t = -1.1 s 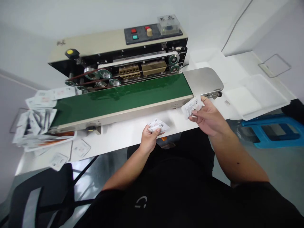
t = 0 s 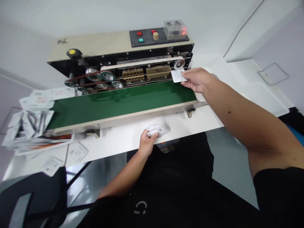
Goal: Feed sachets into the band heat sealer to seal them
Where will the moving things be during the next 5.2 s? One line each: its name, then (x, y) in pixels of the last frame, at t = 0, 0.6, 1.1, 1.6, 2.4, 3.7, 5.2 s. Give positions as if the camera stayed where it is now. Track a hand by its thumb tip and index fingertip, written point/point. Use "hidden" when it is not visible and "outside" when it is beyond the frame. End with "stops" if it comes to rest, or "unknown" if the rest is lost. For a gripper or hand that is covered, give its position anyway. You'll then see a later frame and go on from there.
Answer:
white printed sachet: (179, 76) (166, 83) (166, 83) (166, 83) (166, 83) hidden hidden
small stack of white sachets: (156, 130) (165, 132) (177, 135) (170, 134) (165, 131) (166, 134) (161, 139)
white printed sachet: hidden hidden hidden (189, 126) (201, 109) (172, 78) (113, 88)
left hand: (157, 133)/(154, 127) (165, 134)/(162, 127) (177, 138)/(173, 134) (170, 135)/(166, 131) (165, 132)/(163, 129) (166, 134)/(164, 132) (161, 135)/(161, 134)
right hand: (181, 74)/(182, 74) (182, 135)/(181, 126) (181, 139)/(179, 135) (189, 131)/(190, 120) (202, 113)/(206, 99) (182, 73)/(184, 75) (174, 134)/(175, 132)

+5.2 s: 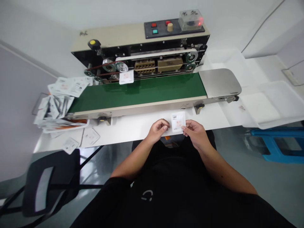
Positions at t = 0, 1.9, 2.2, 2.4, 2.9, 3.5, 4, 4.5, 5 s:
small stack of white sachets: (167, 131) (156, 129) (154, 127) (155, 127) (154, 126) hidden hidden hidden hidden
white printed sachet: (179, 122) (225, 80) (211, 71) (202, 65) (183, 68) stops
white printed sachet: hidden hidden hidden hidden hidden (167, 128) (176, 127) (231, 69) (208, 64)
left hand: (168, 126)/(168, 127) (151, 130)/(156, 127) (151, 129)/(155, 126) (151, 130)/(155, 126) (150, 129)/(154, 126) (161, 130)/(163, 129) (161, 137)/(165, 132) (154, 132)/(157, 126) (154, 132)/(157, 126)
right hand: (181, 127)/(181, 126) (227, 88)/(227, 86) unknown

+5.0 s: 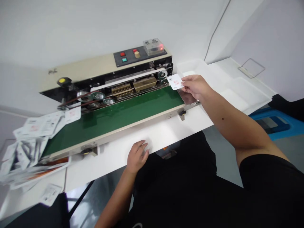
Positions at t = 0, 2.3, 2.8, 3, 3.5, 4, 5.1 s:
white printed sachet: (175, 82) (63, 124) stops
small stack of white sachets: hidden hidden hidden hidden (89, 163) (149, 139) (149, 141)
white printed sachet: hidden hidden hidden hidden hidden (154, 135) (195, 90)
right hand: (180, 84)/(181, 81) (167, 136)/(167, 136) (167, 136)/(167, 136) (167, 136)/(167, 137) (164, 137)/(164, 138) (155, 135)/(156, 133) (191, 92)/(192, 90)

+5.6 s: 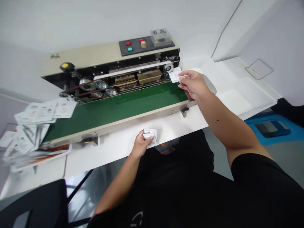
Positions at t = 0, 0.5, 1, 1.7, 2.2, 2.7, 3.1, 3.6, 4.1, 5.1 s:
small stack of white sachets: (151, 136) (150, 135) (157, 136) (153, 138) (153, 138) (153, 138) (153, 138) hidden hidden hidden
white printed sachet: (176, 75) (59, 117) stops
white printed sachet: hidden hidden hidden (180, 104) (184, 80) (170, 79) (155, 83) stops
white printed sachet: hidden hidden hidden hidden hidden hidden hidden (156, 137) (170, 120) (181, 108)
right hand: (177, 78)/(180, 76) (172, 98)/(172, 96) (159, 135)/(158, 134) (178, 110)/(178, 104) (185, 82)/(186, 84) (171, 78)/(173, 80) (169, 117)/(167, 116) (161, 141)/(163, 143) (172, 127)/(173, 129) (180, 110)/(182, 108)

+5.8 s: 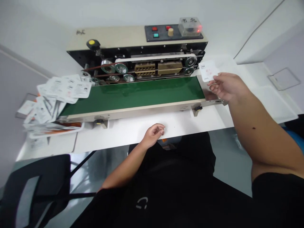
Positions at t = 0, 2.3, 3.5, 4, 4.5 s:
white printed sachet: (208, 70) (126, 79) (126, 79) hidden hidden
small stack of white sachets: hidden hidden hidden (118, 133) (165, 125)
right hand: (213, 80)/(217, 79) (182, 125)/(179, 125) (184, 124)/(181, 123) (173, 132)/(170, 130) (173, 120)/(174, 115)

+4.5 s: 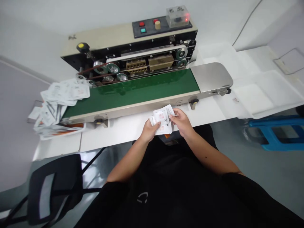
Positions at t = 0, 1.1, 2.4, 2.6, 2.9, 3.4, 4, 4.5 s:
white printed sachet: hidden (196, 97) (181, 64) (173, 66) stops
white printed sachet: hidden hidden hidden hidden hidden (164, 125) (189, 110) (205, 92)
right hand: (168, 115)/(170, 110) (198, 99)/(204, 89) (182, 66)/(184, 61) (183, 67)/(189, 64) (176, 116)/(181, 118) (163, 128)/(163, 126) (191, 110)/(195, 108) (205, 89)/(206, 87)

